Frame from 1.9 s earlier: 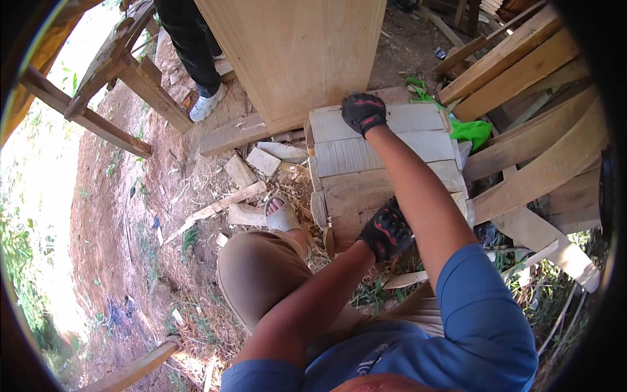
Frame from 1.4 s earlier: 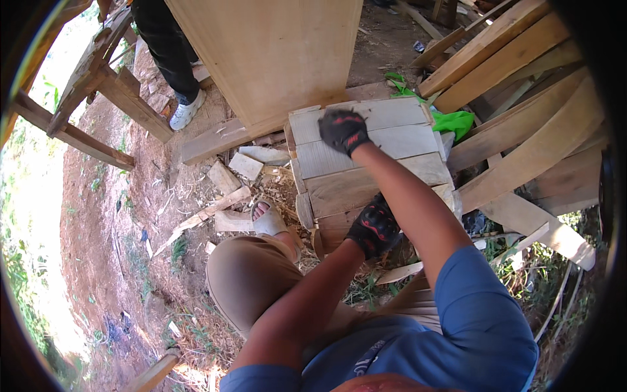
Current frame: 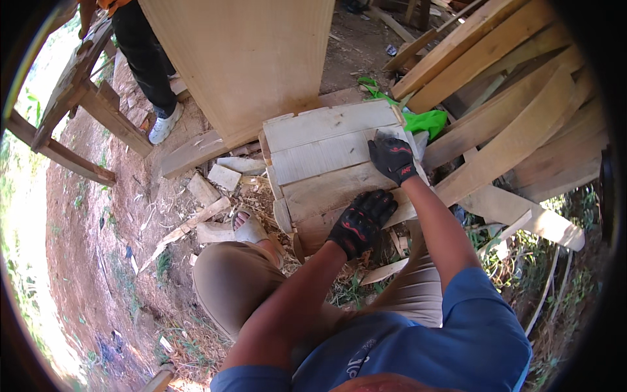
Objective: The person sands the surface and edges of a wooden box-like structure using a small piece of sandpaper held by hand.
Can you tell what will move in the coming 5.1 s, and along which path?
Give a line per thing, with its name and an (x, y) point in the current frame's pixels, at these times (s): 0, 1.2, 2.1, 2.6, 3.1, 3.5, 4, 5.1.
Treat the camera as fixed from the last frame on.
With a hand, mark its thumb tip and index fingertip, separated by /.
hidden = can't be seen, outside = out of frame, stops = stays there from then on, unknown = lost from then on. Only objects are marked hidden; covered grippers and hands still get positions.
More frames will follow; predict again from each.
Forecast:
small piece of sandpaper: (385, 134) (382, 122) (386, 128) (386, 120) (386, 112) (360, 113) (376, 110) hidden
right hand: (370, 144)/(378, 148) (371, 128)/(378, 136) (372, 136)/(379, 141) (359, 98)/(364, 101) (372, 121)/(380, 128) (352, 122)/(360, 129) (364, 115)/(370, 124) (372, 114)/(378, 120)

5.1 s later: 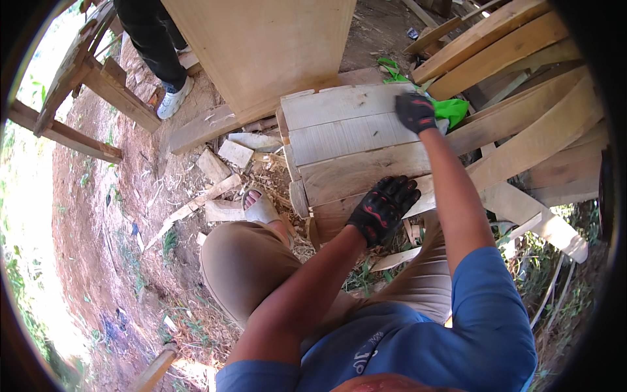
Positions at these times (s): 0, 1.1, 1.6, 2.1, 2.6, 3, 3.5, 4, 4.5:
small piece of sandpaper: hidden (368, 101) (352, 100) (362, 92) (320, 105) (329, 102) (326, 122) (351, 99) (331, 116)
right hand: (395, 97)/(401, 104) (354, 115)/(360, 116) (349, 120)/(346, 111) (350, 118)/(354, 115) (312, 117)/(320, 115) (320, 121)/(326, 122) (320, 136)/(325, 133) (336, 116)/(343, 118) (324, 131)/(328, 127)

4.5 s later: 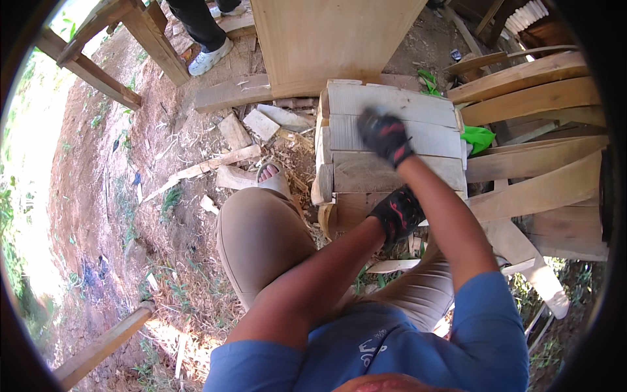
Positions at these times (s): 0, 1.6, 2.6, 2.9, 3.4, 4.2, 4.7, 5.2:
small piece of sandpaper: (370, 112) (327, 124) hidden hidden (370, 127) (438, 134) (445, 125) hidden
left hand: (419, 219)/(430, 206) (417, 217)/(427, 205) (427, 210)/(436, 202) (428, 214)/(440, 203) (428, 228)/(442, 219) (420, 229)/(438, 218) stops
right hand: (360, 124)/(365, 121) (331, 126)/(333, 122) (332, 90)/(338, 91) (362, 93)/(373, 100) (371, 131)/(373, 128) (430, 140)/(437, 145) (431, 128)/(436, 133) (426, 102)/(431, 109)

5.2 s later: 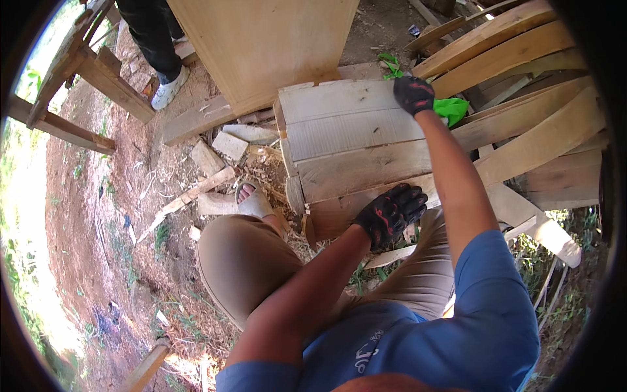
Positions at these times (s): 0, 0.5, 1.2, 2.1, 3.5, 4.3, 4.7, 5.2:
small piece of sandpaper: hidden hidden hidden hidden (416, 83) (452, 158) (455, 187) (416, 176)
left hand: (409, 221)/(424, 207) (409, 217)/(424, 205) (409, 219)/(422, 205) (412, 217)/(426, 205) (412, 215)/(428, 204) (407, 215)/(425, 204) (403, 215)/(423, 194) (364, 231)/(366, 173)
right hand: (388, 86)/(395, 91) (375, 71)/(381, 72) (367, 72)/(371, 73) (391, 71)/(397, 75) (420, 80)/(422, 87) (457, 152)/(452, 160) (451, 185)/(453, 182) (403, 185)/(407, 178)

